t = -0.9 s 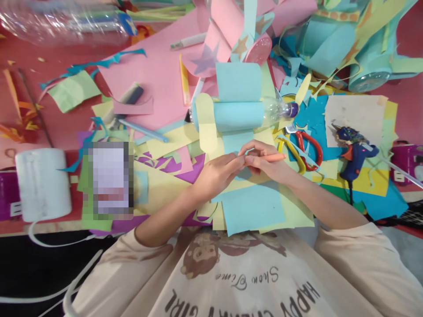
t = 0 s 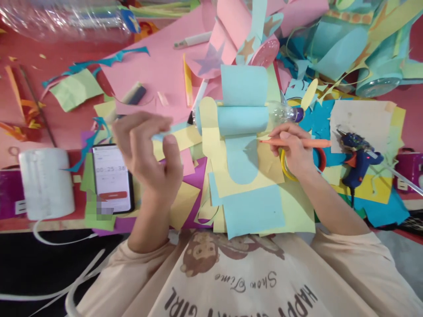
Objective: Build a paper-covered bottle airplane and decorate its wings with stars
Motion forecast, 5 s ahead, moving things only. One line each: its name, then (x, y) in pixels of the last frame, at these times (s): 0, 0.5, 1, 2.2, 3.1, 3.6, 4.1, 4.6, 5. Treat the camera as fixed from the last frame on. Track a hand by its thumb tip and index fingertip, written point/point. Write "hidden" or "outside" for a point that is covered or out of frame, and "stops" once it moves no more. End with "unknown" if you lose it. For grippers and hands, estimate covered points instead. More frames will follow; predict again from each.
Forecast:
orange marker pen: (295, 143) (254, 154) (256, 152) (286, 140) (280, 152) (273, 163) (267, 177) (260, 184) (267, 172)
left hand: (177, 139)/(182, 124) (229, 163)/(227, 143) (231, 163)/(228, 144) (232, 161)/(229, 138) stops
right hand: (278, 133)/(272, 140) (238, 154)/(239, 155) (241, 153)/(240, 156) (268, 134)/(259, 136) (264, 148)/(265, 151) (257, 160)/(261, 164) (251, 171)/(252, 174) (246, 177)/(246, 183) (248, 171)/(249, 174)

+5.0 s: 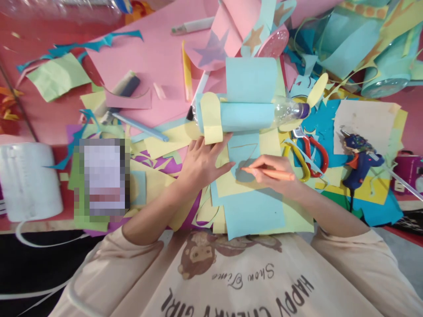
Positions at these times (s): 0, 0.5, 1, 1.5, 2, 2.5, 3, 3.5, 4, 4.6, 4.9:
orange marker pen: (270, 173) (266, 150) (264, 151) (264, 158) (264, 163) (263, 169) (263, 173) (275, 154) (266, 148) (269, 155) (274, 157)
right hand: (251, 172)/(251, 174) (258, 154)/(248, 139) (256, 155)/(247, 142) (254, 159)/(246, 153) (254, 162)/(246, 163) (253, 169)/(248, 173) (253, 172)/(249, 177) (268, 154)/(259, 148) (258, 151)/(250, 139) (260, 154)/(252, 150) (264, 154)/(257, 157)

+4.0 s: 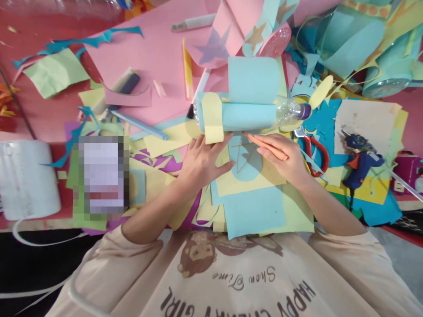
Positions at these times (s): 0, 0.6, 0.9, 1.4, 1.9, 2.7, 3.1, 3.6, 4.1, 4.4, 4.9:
orange marker pen: (267, 147) (269, 154) (275, 156) (280, 160) (282, 164) (257, 160) (256, 157) (256, 159) (267, 162) (274, 164) (282, 165)
right hand: (259, 150)/(250, 138) (261, 153)/(252, 149) (265, 153)/(258, 156) (270, 155)/(270, 167) (272, 160)/(273, 173) (251, 162)/(246, 158) (248, 160)/(244, 156) (249, 160)/(245, 160) (257, 162)/(256, 165) (263, 161)/(267, 171) (270, 162)/(280, 173)

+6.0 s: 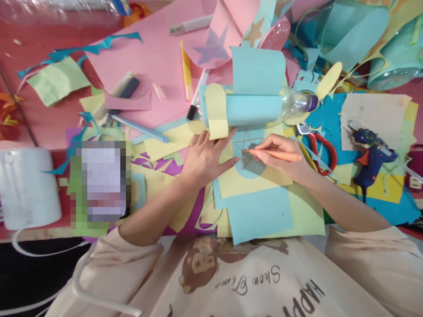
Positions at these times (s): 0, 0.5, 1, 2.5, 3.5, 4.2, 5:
orange marker pen: (274, 154) (271, 157) (271, 163) (274, 157) (271, 166) (272, 158) (272, 164)
right hand: (256, 155)/(257, 155) (254, 158)/(257, 160) (253, 166)/(258, 169) (256, 158)/(257, 161) (254, 170)/(258, 173) (255, 158)/(257, 161) (255, 166)/(260, 171)

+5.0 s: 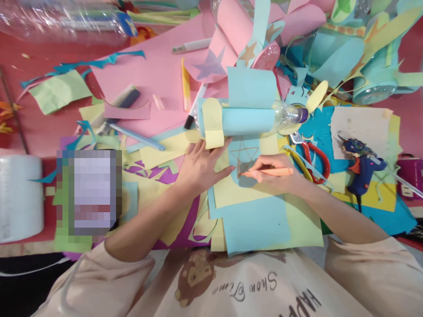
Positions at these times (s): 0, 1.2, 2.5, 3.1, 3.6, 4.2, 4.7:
right hand: (250, 174)/(256, 179) (250, 173)/(258, 178) (251, 170)/(260, 177) (252, 167)/(258, 172) (251, 167)/(259, 173) (254, 165)/(259, 171) (253, 167)/(263, 173)

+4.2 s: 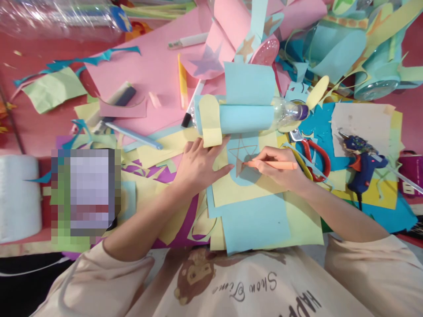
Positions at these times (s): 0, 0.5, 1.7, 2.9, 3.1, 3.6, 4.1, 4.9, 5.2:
orange marker pen: (271, 165) (271, 166) (273, 146) (267, 152) (267, 151) (268, 147) (269, 148) stops
right hand: (253, 164)/(258, 169) (252, 165)/(262, 172) (259, 149)/(253, 146) (255, 154)/(249, 153) (255, 153)/(249, 151) (258, 148)/(251, 146) (258, 149)/(251, 147) (258, 150)/(253, 151) (258, 150)/(254, 151)

